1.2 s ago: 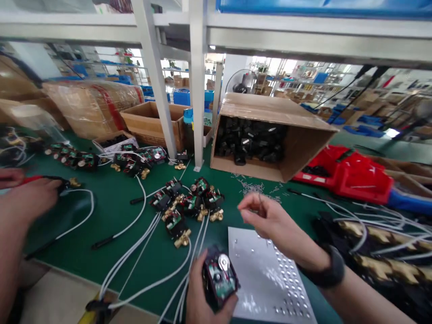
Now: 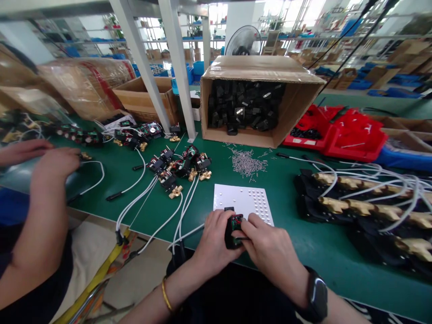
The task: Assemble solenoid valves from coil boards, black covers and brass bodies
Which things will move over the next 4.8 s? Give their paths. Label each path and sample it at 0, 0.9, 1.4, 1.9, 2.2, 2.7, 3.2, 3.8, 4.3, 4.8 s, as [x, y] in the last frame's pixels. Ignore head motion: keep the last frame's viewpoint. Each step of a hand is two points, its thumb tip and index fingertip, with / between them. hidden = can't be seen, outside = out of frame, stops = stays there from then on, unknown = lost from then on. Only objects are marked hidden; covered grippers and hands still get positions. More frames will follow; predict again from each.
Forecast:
solenoid valve with green coil board, brass body and white cable: [234, 230] [233, 229] [232, 223] [247, 214] [247, 214] [246, 213] [246, 213] [240, 207] [235, 212] [236, 212]
black tweezers: hidden hidden hidden [280, 197] [278, 198] [278, 196] [279, 195] [282, 197] [277, 223] [275, 218]
left hand: [239, 242]/[238, 217] [236, 246]/[237, 216] [237, 240]/[234, 210] [259, 216]/[256, 211] [257, 214]/[255, 209] [256, 214]/[253, 209] [256, 214]/[255, 204] [245, 225]/[240, 196] [243, 231]/[229, 200] [243, 231]/[231, 200]
right hand: [240, 232]/[242, 234] [244, 232]/[235, 230] [264, 209]/[258, 214] [264, 191]/[265, 193] [265, 190]/[264, 194] [264, 191]/[264, 195] [264, 190]/[265, 195] [269, 191]/[270, 194] [266, 217]/[266, 221] [263, 214]/[264, 217]

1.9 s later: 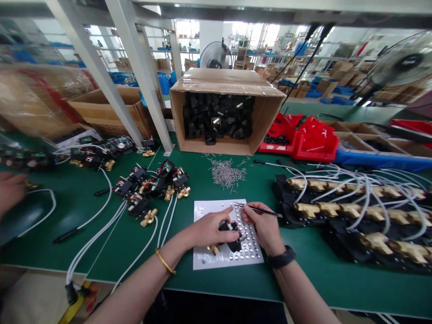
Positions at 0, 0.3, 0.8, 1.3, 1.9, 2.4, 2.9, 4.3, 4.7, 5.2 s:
solenoid valve with green coil board, brass body and white cable: [228, 236] [228, 234] [228, 234] [228, 234] [220, 228] [216, 235] [217, 235] [215, 234] stops
black tweezers: [260, 210] [259, 209] [258, 208] [259, 207] [261, 209] [257, 244] [255, 239] [254, 238] [253, 236] [251, 233]
left hand: [240, 237]/[238, 230] [237, 234]/[236, 226] [237, 235]/[235, 227] [237, 235]/[236, 221] [227, 250]/[219, 215] [225, 257]/[208, 221] [225, 256]/[210, 221] [224, 255]/[209, 221] [224, 255]/[209, 219] [224, 252]/[205, 220]
right hand: [244, 205]/[245, 206] [245, 203]/[245, 206] [244, 204]/[245, 207] [244, 204]/[246, 208] [248, 205]/[250, 206] [246, 240]/[247, 243] [243, 237]/[245, 238] [238, 234]/[240, 235] [237, 233]/[239, 234] [236, 231]/[238, 233]

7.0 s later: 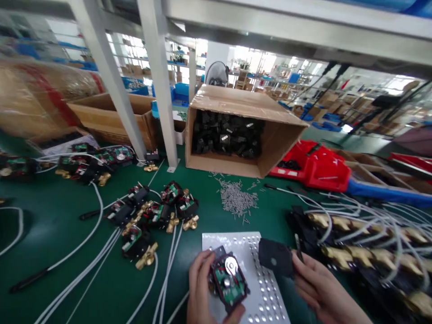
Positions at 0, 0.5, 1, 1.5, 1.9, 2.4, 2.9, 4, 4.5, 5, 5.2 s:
solenoid valve with green coil board, brass body and white cable: [227, 279] [229, 279] [256, 298] [238, 292] [231, 297] [244, 290] [247, 286] [244, 268] stops
black plastic cover: [275, 257] [288, 277] [272, 291] [245, 283] [231, 288] [241, 277] [243, 277] [245, 282] [245, 282] [247, 285] [247, 287]
black tweezers: [299, 251] hidden hidden hidden [273, 308] [280, 320] [286, 321] [253, 217] [276, 249] [272, 262] [273, 272]
left hand: [234, 301]/[215, 257] [241, 313]/[223, 265] outside/[257, 281] outside/[246, 280] [239, 318]/[231, 276] [243, 277]/[247, 275] [251, 305]/[233, 257] [239, 221]/[243, 223] [231, 226]/[233, 225] [239, 256]/[239, 255] [237, 257]/[237, 257]
right hand: [291, 252]/[291, 265] [296, 298]/[291, 265] [286, 297]/[269, 276] [253, 317]/[248, 268] outside/[243, 288] outside/[249, 290] [273, 322]/[257, 297] [252, 223]/[253, 223] [271, 253]/[263, 253] [267, 266]/[263, 270] [267, 270]/[258, 271]

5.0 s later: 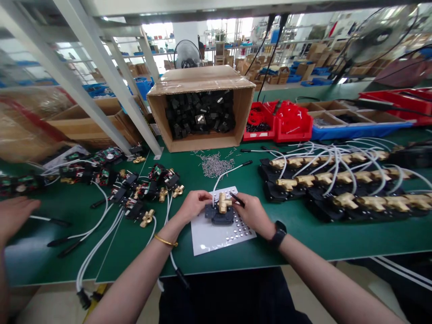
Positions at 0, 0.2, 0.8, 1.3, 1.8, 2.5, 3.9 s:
black tweezers: [238, 200] [239, 206] [223, 182] [234, 184] [237, 230] [243, 227] [239, 225]
left hand: [213, 202]/[214, 202] [211, 202]/[212, 203] [206, 211]/[216, 213] [205, 174]/[207, 176] [206, 173]/[205, 176] [208, 173]/[209, 176] [206, 226]/[208, 226]
right hand: [234, 203]/[231, 206] [235, 206]/[228, 208] [220, 189]/[220, 186] [237, 193]/[232, 188] [231, 234]/[228, 226] [241, 229]/[236, 229] [235, 226]/[231, 213]

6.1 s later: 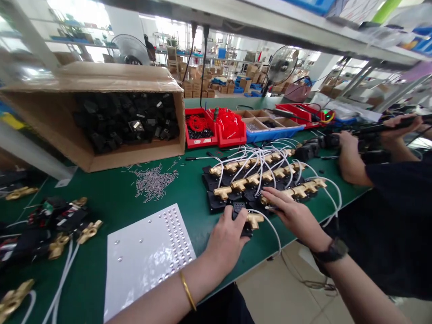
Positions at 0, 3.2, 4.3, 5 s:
solenoid valve with green coil board, brass body and white cable: [244, 220] [255, 209] [250, 201] [252, 204]
left hand: [245, 237]/[248, 211] [243, 226]/[253, 214] [229, 189]/[233, 176] [242, 176]/[248, 174]

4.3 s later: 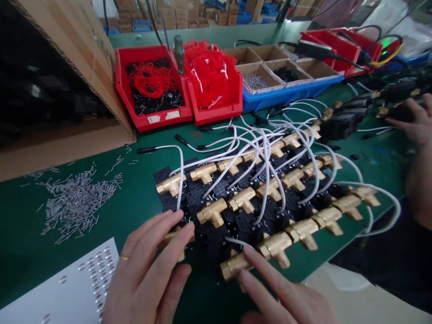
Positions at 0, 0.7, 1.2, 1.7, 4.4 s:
solenoid valve with green coil board, brass body and white cable: [228, 257] [232, 263] [230, 265] stops
left hand: [181, 249]/[191, 220] [214, 212]/[229, 200] [220, 216]/[230, 201] [218, 214]/[232, 202] unknown
right hand: [250, 300]/[236, 276] [237, 281]/[220, 281] unknown

